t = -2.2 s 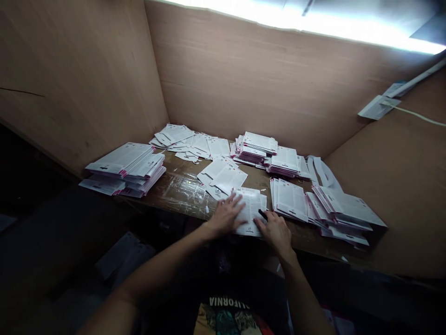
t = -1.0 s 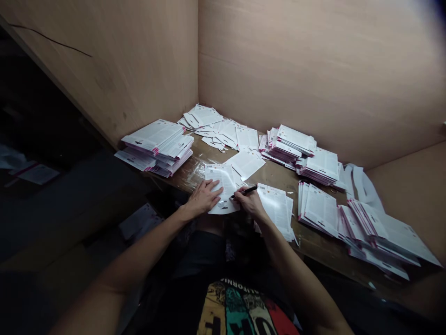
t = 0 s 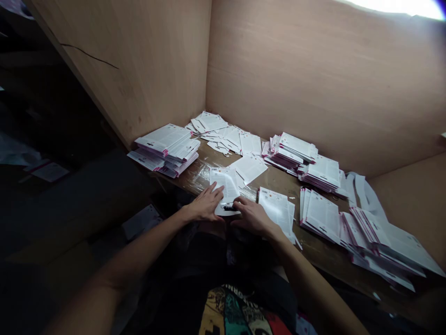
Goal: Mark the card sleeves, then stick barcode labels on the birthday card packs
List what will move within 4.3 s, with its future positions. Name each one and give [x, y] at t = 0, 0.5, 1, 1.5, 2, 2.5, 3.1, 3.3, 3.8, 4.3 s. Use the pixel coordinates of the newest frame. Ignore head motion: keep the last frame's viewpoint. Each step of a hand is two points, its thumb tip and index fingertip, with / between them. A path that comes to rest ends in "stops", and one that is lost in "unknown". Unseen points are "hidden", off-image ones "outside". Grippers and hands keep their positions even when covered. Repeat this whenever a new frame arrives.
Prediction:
black marker pen: [231, 208] [235, 194] [294, 217] [304, 210] [311, 226] [300, 239] [341, 236] [326, 223] [338, 248] [321, 218]
stack of white card packs: [277, 212] [277, 212] [275, 211] [277, 206] [291, 210] [279, 225] [311, 217] [292, 193] [290, 184] [295, 186]
white card sleeve: [224, 191] [228, 187] [277, 214] hidden hidden hidden hidden hidden hidden hidden
left hand: [224, 220]/[224, 199] [220, 206]/[226, 195] [263, 234]/[275, 223] [271, 212]/[268, 193] [288, 215]/[284, 203] [278, 234]/[269, 218] [312, 213]/[302, 199] [295, 198]/[287, 185] [291, 189]/[285, 180] [295, 191]/[290, 185]
right hand: [233, 225]/[233, 212] [234, 198]/[239, 195] [287, 223]/[290, 225] [291, 214]/[287, 203] [304, 228]/[299, 220] [290, 239]/[278, 229] [326, 231]/[314, 223] [319, 221]/[310, 218] [331, 240]/[321, 237] [328, 230]/[323, 217]

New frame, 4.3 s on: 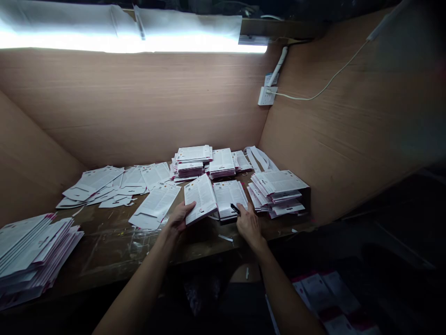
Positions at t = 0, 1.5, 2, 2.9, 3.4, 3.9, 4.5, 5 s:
black marker pen: [235, 208] [230, 210] [200, 236] [177, 240] [180, 272] [176, 246] [183, 256] [183, 257]
stack of white card packs: [200, 198] [230, 200] stops
white card sleeve: [156, 205] [156, 205] [172, 239] [165, 241] [164, 245] [159, 243] [165, 246] [172, 247]
left hand: [199, 204]/[199, 198] [195, 196]/[195, 192] [173, 246]/[174, 231] [172, 245]/[176, 230] [171, 252]/[172, 241] [169, 260]/[171, 253] [157, 194]/[152, 183] [145, 188]/[135, 181]
right hand: [242, 215]/[237, 205] [237, 214]/[231, 207] [190, 236]/[191, 240] [182, 243]/[186, 246] [177, 285]/[182, 278] [182, 251]/[184, 243] [192, 254]/[185, 251] [192, 255]/[184, 250]

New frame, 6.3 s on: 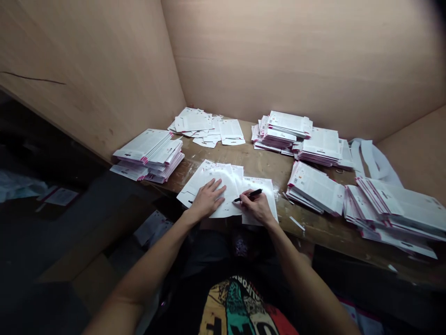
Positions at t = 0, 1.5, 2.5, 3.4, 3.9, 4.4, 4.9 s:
black marker pen: [249, 195] hidden [271, 194] [248, 196] [256, 189] [224, 197] hidden
white card sleeve: [227, 190] [223, 192] [257, 201] [257, 197] hidden hidden hidden
left hand: [223, 199]/[226, 188] [221, 207]/[220, 198] [210, 203]/[227, 193] [223, 194]/[228, 186] [223, 194]/[228, 185] [219, 196]/[226, 186] [222, 194]/[226, 185]
right hand: [240, 194]/[241, 199] [230, 235]/[230, 229] [269, 198]/[267, 191] [237, 196]/[236, 200] [238, 193]/[238, 200] [231, 202]/[231, 201] [224, 226]/[225, 226]

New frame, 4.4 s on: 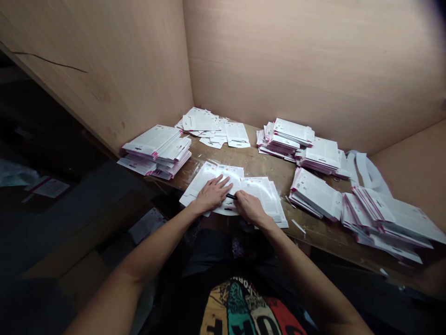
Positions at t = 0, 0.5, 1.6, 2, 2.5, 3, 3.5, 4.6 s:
black marker pen: [231, 196] hidden hidden [234, 208] [261, 197] [306, 203] [243, 188] [238, 185]
white card sleeve: [228, 190] [230, 191] [231, 191] [231, 191] [258, 198] hidden hidden hidden
white card sleeve: hidden hidden hidden hidden [228, 181] [263, 200] hidden hidden
white card sleeve: [197, 186] [197, 186] [197, 186] [197, 186] [197, 186] [197, 186] [218, 191] [216, 191]
left hand: [226, 195]/[233, 186] [229, 193]/[233, 185] [226, 192]/[228, 193] [224, 218]/[224, 198] [219, 196]/[226, 188] [236, 203]/[242, 193] [223, 193]/[222, 179] [223, 192]/[220, 179]
right hand: [237, 201]/[237, 201] [231, 224]/[232, 224] [232, 220]/[233, 220] [240, 214]/[239, 207] [258, 201]/[259, 196] [298, 199]/[290, 200] [233, 191]/[232, 194] [230, 190]/[232, 197]

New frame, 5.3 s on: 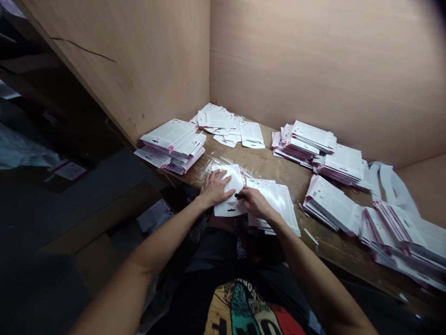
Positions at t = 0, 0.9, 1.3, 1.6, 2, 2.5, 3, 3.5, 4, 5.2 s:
black marker pen: [240, 195] [243, 210] [240, 209] [237, 209] [233, 209] [237, 196] [298, 217] [334, 239] [256, 185] [241, 187]
white card sleeve: [229, 191] [228, 189] [230, 188] [227, 190] [227, 187] [229, 180] [281, 201] [281, 201] hidden hidden
white card sleeve: [252, 135] [252, 135] [252, 135] [252, 135] [252, 135] [252, 135] [252, 135] [250, 146] [218, 186] [218, 185]
left hand: [234, 191]/[232, 178] [232, 189]/[229, 185] [229, 200]/[231, 201] [201, 232]/[204, 232] [223, 212]/[223, 204] [221, 199]/[227, 192] [275, 218]/[275, 203] [254, 176]/[250, 162] [224, 189]/[227, 178] [223, 187]/[227, 177]
right hand: [242, 201]/[237, 203] [245, 212]/[246, 204] [250, 209]/[240, 202] [242, 213]/[238, 205] [236, 214]/[239, 207] [253, 197]/[248, 196] [300, 220]/[297, 211] [325, 223]/[307, 222] [241, 186]/[241, 188] [232, 189]/[233, 192]

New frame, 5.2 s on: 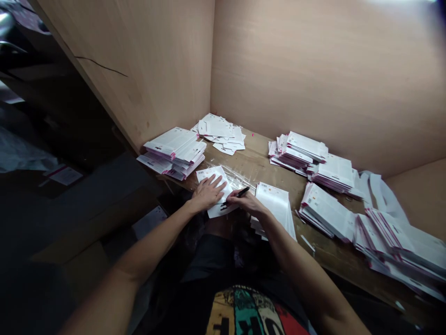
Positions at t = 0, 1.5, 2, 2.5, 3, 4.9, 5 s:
black marker pen: [241, 194] [224, 199] [275, 198] [289, 204] [286, 211] hidden [278, 225]
white card sleeve: [217, 192] [217, 185] [226, 182] [269, 207] hidden hidden hidden
stack of white card packs: [275, 210] [275, 210] [271, 209] [271, 208] [272, 196] [287, 192] [287, 192]
loose pile of white card sleeves: [220, 132] [220, 132] [220, 132] [220, 132] [220, 132] [240, 149] [241, 155]
left hand: [223, 193]/[227, 184] [218, 203]/[217, 201] [218, 202]/[232, 192] [262, 232]/[267, 214] [263, 209]/[264, 196] [240, 156]/[236, 148] [241, 163]/[236, 153]
right hand: [232, 195]/[233, 198] [227, 205]/[230, 203] [273, 202]/[271, 202] [280, 209]/[278, 205] [282, 209]/[277, 199] unknown

